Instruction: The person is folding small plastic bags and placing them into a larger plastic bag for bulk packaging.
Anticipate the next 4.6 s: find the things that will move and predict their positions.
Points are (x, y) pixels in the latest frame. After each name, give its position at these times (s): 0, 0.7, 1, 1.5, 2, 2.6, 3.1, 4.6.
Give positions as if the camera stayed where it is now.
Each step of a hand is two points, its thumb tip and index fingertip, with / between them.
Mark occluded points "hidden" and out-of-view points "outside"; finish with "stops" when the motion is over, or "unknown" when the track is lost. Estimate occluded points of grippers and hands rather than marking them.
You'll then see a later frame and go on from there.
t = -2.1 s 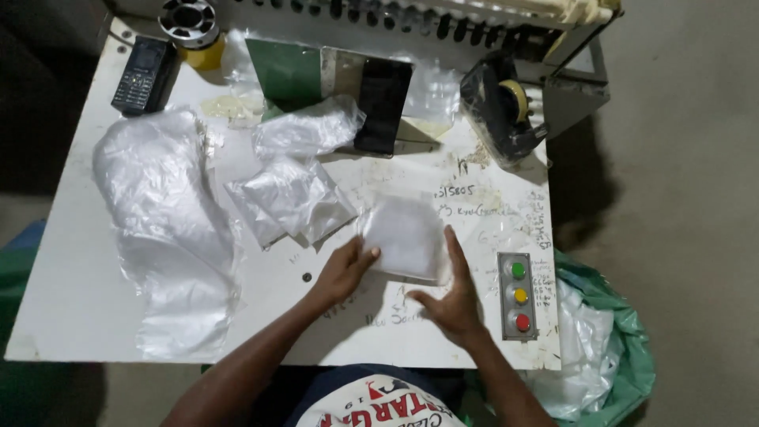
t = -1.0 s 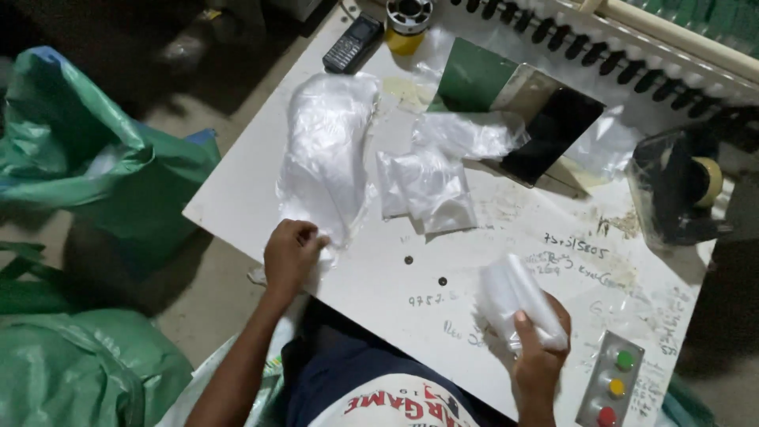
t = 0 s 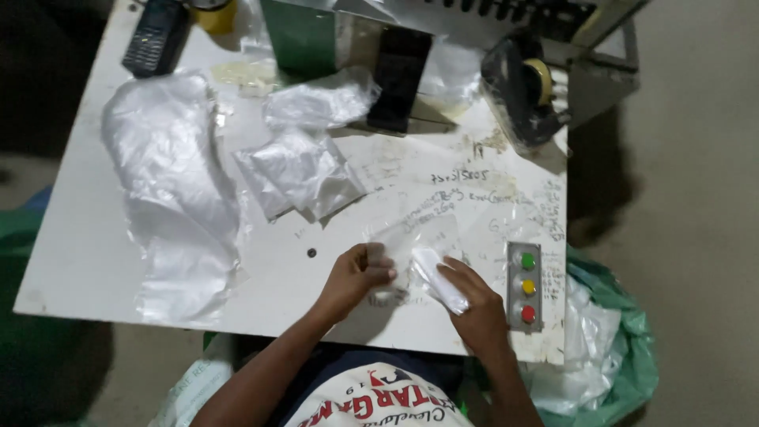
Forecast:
folded stack of clear plastic bags: (439, 280) (454, 265) (462, 248) (471, 215) (407, 251) (420, 241) (429, 251) (342, 252)
clear plastic wrapper bag: (403, 251) (424, 259) (447, 245) hidden hidden hidden hidden hidden
left hand: (393, 272)/(385, 249) (406, 261)/(428, 238) (425, 252)/(427, 239) (458, 274)/(457, 274) (391, 289)/(398, 255) (397, 258)/(396, 224) (412, 234)/(412, 239) (343, 263)/(340, 257)
right hand: (440, 297)/(439, 266) (474, 265)/(460, 252) (469, 259)/(476, 236) (488, 241)/(457, 229) (451, 230)/(447, 218) (378, 226)/(389, 185) (421, 279)/(425, 273) (595, 87)/(566, 109)

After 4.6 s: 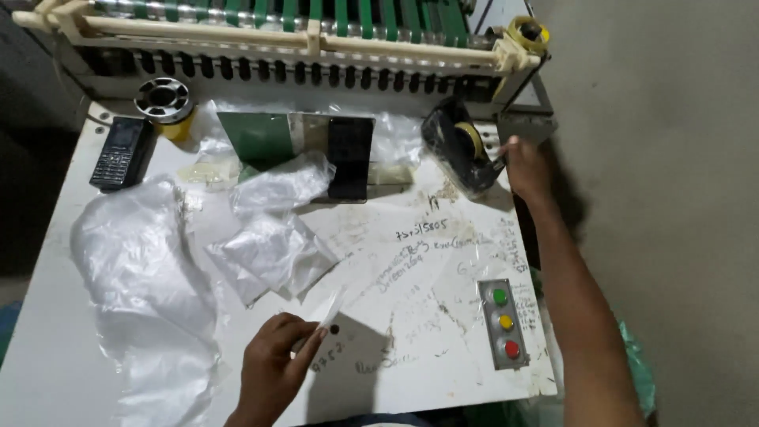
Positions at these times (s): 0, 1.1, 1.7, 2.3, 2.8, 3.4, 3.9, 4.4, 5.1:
folded stack of clear plastic bags: (320, 323) (346, 325) (303, 279) (304, 269) (355, 285) hidden hidden hidden hidden
pile of folded plastic bag packets: (272, 255) (272, 255) (272, 255) (246, 259) (358, 294) hidden hidden hidden hidden
stack of clear plastic bags: (210, 128) (210, 128) (210, 128) (210, 128) (210, 128) (210, 128) (220, 131) (190, 103) (364, 337)
stack of clear plastic bags: (398, 139) (398, 139) (398, 139) (398, 139) (398, 139) (398, 139) (394, 124) (413, 135) (434, 230)
left hand: (322, 334)/(319, 329) (335, 307)/(341, 312) (289, 319)/(275, 298) (234, 280)/(217, 275) (318, 295)/(314, 274) (200, 171)/(188, 195) (212, 105)/(224, 120) (200, 129)/(181, 122) (330, 303)/(331, 315)
right hand: (515, 137)/(498, 156) (349, 322)/(347, 287) (300, 298)/(313, 276) (297, 282)/(310, 250) (384, 301)/(368, 280) (559, 310)/(562, 305) (376, 140)/(408, 135) (426, 157)/(429, 144) (360, 324)/(368, 317)

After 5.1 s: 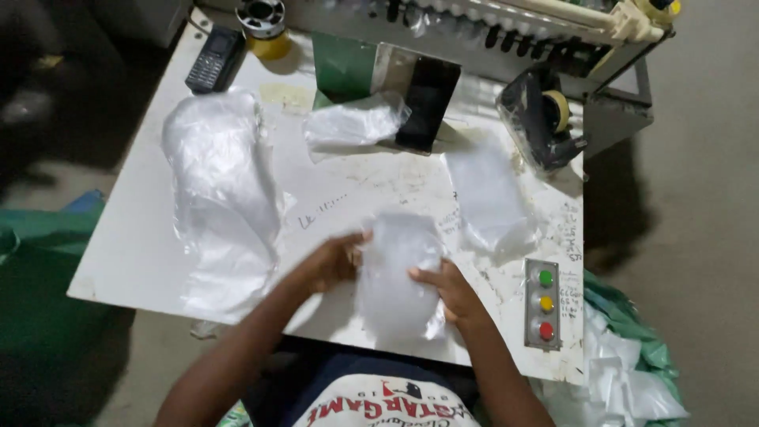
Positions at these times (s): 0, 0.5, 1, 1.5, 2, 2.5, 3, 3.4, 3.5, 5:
stack of clear plastic bags: (400, 279) (407, 240) (382, 243) (404, 250) (412, 261) (517, 262) (426, 264) (427, 267) (430, 261) (381, 216)
clear plastic wrapper bag: hidden hidden hidden hidden (246, 265) (380, 257) (384, 240) (394, 264) (412, 259) hidden
left hand: (375, 240)/(373, 252) (379, 236)/(382, 236) (376, 210)/(360, 194) (380, 240)/(380, 238) (235, 251)/(232, 254) (369, 233)/(373, 245) (377, 256)/(371, 252) (388, 269)/(383, 262) (397, 266)/(383, 263) (386, 254)/(397, 234)
right hand: (401, 264)/(407, 262) (420, 250)/(408, 231) (383, 264)/(384, 224) (393, 262)/(403, 246) (410, 270)/(419, 247) (513, 264)/(525, 257) (432, 273)/(419, 255) (447, 318)/(419, 277) (436, 278)/(428, 263) (399, 219)/(388, 225)

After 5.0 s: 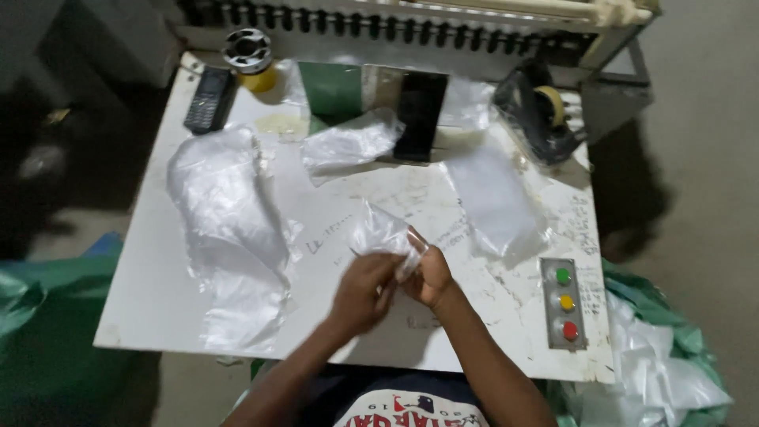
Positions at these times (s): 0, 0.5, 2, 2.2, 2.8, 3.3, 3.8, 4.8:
stack of clear plastic bags: (387, 235) (389, 229) (349, 206) stops
stack of clear plastic bags: (497, 202) (497, 202) (444, 248) (425, 257) (431, 275) (446, 251) (433, 246) (450, 274)
left hand: (395, 275)/(404, 254) (371, 219)/(368, 195) (449, 243)/(431, 236) (422, 244)/(411, 239) (437, 258)/(424, 257) (441, 250)/(443, 246) (421, 235)/(406, 220) (241, 295)/(240, 295)
right hand: (406, 234)/(395, 241) (426, 200)/(427, 185) (450, 231)/(449, 221) (501, 250)/(519, 225) (482, 245)/(461, 260) (453, 264)/(460, 256) (426, 296)/(428, 249) (444, 282)/(452, 261)

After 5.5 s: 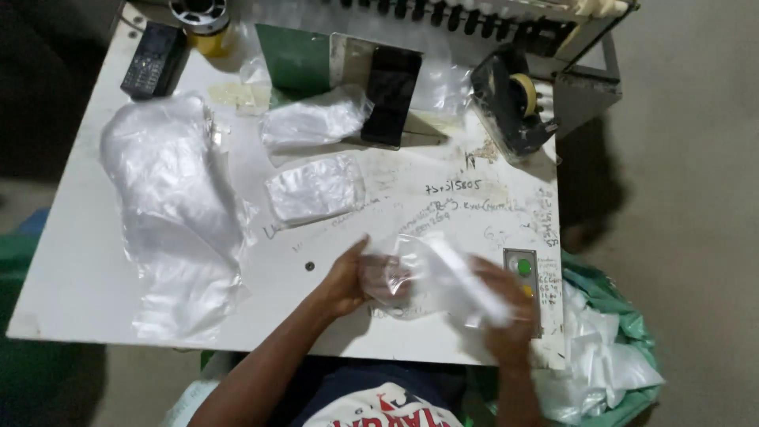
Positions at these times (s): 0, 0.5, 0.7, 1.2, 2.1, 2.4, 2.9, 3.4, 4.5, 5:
stack of clear plastic bags: (468, 282) (451, 275) (430, 277) (438, 253) (412, 229) (384, 256) (415, 244) (391, 228) (377, 320) (350, 243)
clear plastic wrapper bag: (406, 275) (395, 265) (405, 275) (430, 236) hidden hidden hidden hidden hidden hidden
left hand: (371, 241)/(392, 254) (381, 259)/(380, 257) (389, 264)/(386, 261) (419, 270)/(420, 251) (415, 293)/(424, 290) (381, 246)/(392, 228) (388, 257)/(395, 222) (420, 252)/(419, 254) (373, 289)/(369, 283) (344, 257)/(339, 266)
right hand: (485, 298)/(481, 274) (444, 282)/(446, 267) (432, 283)/(433, 263) (448, 269)/(443, 248) (426, 236)/(407, 241) (420, 243)/(414, 238) (367, 228)/(379, 187) (456, 243)/(463, 202) (386, 285)/(396, 289) (531, 160)/(518, 156)

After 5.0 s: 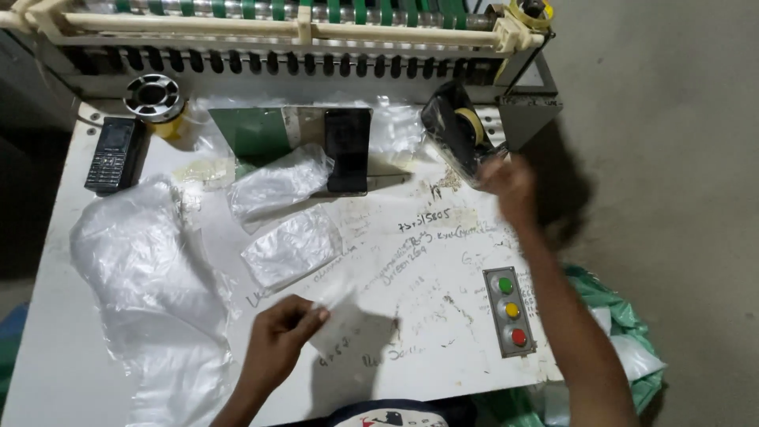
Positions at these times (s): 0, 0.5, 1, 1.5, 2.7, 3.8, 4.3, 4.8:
stack of clear plastic bags: (292, 248) (292, 248) (292, 248) (283, 247) (365, 379) (323, 298) (366, 293) (432, 250)
stack of clear plastic bags: (332, 298) (325, 284) (332, 285) (410, 284) (435, 261) stops
left hand: (328, 314)/(325, 323) (337, 302)/(335, 298) (364, 304)/(363, 302) (345, 273)/(333, 260) (359, 354)/(348, 353) (332, 309)/(329, 308) (370, 305)/(368, 310) (375, 289)/(360, 269)
right hand: (489, 184)/(477, 182) (504, 143)/(507, 150) (370, 282)/(377, 288) (413, 285)/(422, 269) (366, 350)/(371, 344) (510, 176)/(512, 189) (378, 298)/(383, 298) (432, 264)/(459, 243)

